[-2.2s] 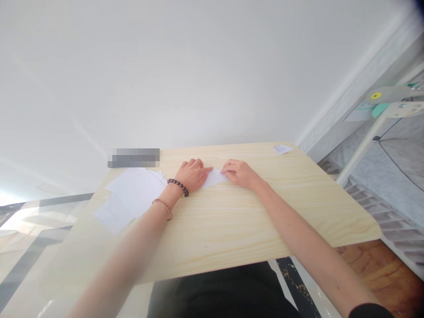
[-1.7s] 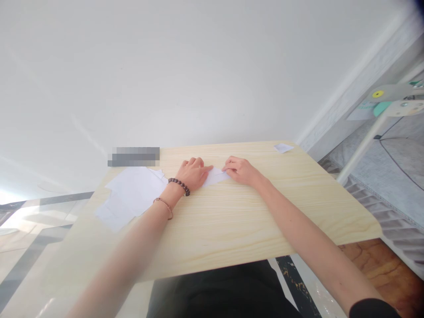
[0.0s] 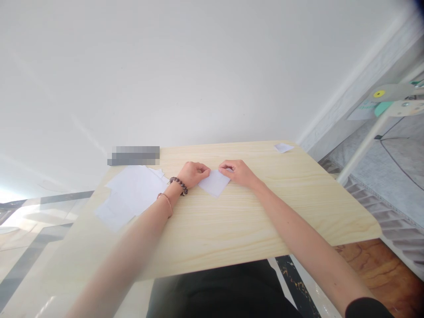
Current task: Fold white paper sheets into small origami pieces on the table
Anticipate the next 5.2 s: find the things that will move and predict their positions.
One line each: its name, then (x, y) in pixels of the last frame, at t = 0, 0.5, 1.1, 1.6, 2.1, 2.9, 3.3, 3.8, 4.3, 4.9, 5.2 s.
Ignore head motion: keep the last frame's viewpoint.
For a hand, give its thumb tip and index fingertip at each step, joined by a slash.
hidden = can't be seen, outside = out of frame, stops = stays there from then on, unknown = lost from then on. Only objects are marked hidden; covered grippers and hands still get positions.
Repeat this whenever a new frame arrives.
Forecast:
folded white paper sheet: (215, 182) (212, 181) (213, 181) (216, 182) (216, 180) (216, 164) stops
left hand: (210, 171)/(209, 174) (210, 170)/(209, 174) (209, 170)/(208, 174) (209, 170)/(211, 173) (205, 172)/(213, 172) (213, 177)/(217, 171) (214, 178)/(217, 173) (214, 178)/(221, 173) stops
right hand: (222, 171)/(220, 174) (224, 171)/(223, 175) (224, 170)/(225, 176) (225, 170)/(227, 177) (223, 170)/(222, 166) (223, 165)/(223, 169) (224, 164)/(225, 167) (223, 165)/(227, 166) (224, 165)/(227, 163) (234, 166)/(230, 154) (232, 165)/(230, 155)

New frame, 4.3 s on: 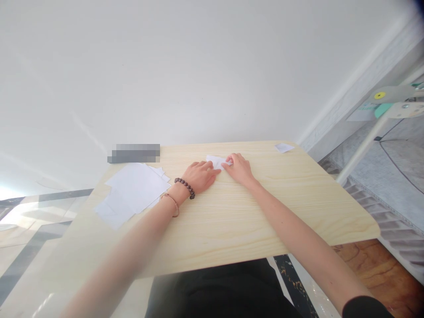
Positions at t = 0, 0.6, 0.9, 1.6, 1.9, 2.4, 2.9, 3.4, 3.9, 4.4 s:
right hand: (224, 165)/(227, 163) (234, 165)/(230, 153) (233, 164)/(230, 155) (223, 169)/(225, 160) (224, 171)/(225, 159) (226, 170)/(225, 157) (231, 165)/(227, 155) (234, 164)/(229, 154) (222, 171)/(223, 159) (229, 165)/(226, 157)

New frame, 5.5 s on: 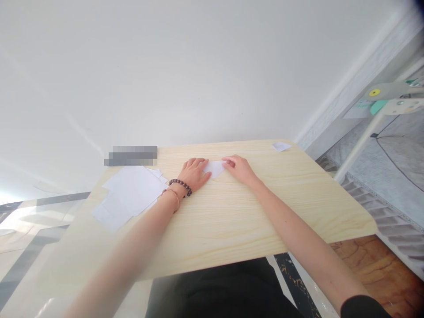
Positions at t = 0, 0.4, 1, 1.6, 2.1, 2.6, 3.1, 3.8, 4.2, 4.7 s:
left hand: (210, 174)/(210, 162) (212, 175)/(210, 162) (211, 175)/(211, 164) (210, 175)/(210, 159) (210, 175)/(211, 159) (210, 175)/(212, 165) (208, 171)/(209, 170) (209, 172)/(211, 169) (208, 171)/(209, 167) (203, 173)/(210, 172)
right hand: (225, 165)/(222, 161) (225, 166)/(222, 161) (227, 162)/(222, 161) (227, 159)/(220, 156) (228, 160)/(221, 155) (222, 171)/(215, 166) (219, 171)/(216, 168) (222, 169)/(217, 169) (220, 169)/(217, 167) (222, 172)/(218, 172)

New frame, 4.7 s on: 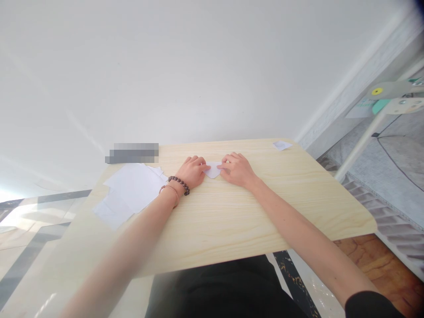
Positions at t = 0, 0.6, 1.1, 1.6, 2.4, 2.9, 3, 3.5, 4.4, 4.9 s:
left hand: (203, 171)/(211, 170) (206, 167)/(204, 168) (210, 170)/(208, 163) (212, 168)/(210, 164) (211, 169)/(210, 166) (208, 168)/(212, 158) (209, 167)/(212, 160) (211, 167)/(209, 160) (211, 167)/(208, 162) (205, 169)/(210, 161)
right hand: (222, 170)/(219, 170) (221, 167)/(222, 166) (222, 169)/(221, 167) (217, 166)/(220, 158) (223, 167)/(225, 164) (225, 165)/(227, 162) (222, 165)/(226, 163) (223, 167)/(219, 158) (219, 166)/(219, 169) (221, 166)/(219, 167)

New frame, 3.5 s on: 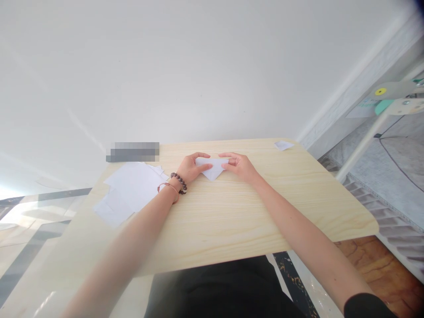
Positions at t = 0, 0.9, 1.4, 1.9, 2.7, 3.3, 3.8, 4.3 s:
right hand: (224, 167)/(220, 157) (220, 166)/(220, 168) (222, 166)/(220, 167) (222, 165)/(222, 168) (225, 162)/(222, 164) (224, 163)/(221, 164) (227, 165)/(221, 166) (226, 161)/(227, 165)

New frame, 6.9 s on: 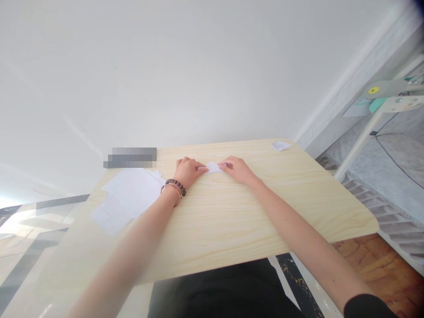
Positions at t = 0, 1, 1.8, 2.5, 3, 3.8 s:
right hand: (221, 167)/(218, 167) (218, 168)/(220, 167) (229, 168)/(226, 161) (218, 171)/(214, 169) (216, 169)/(213, 170) (221, 166)/(217, 168)

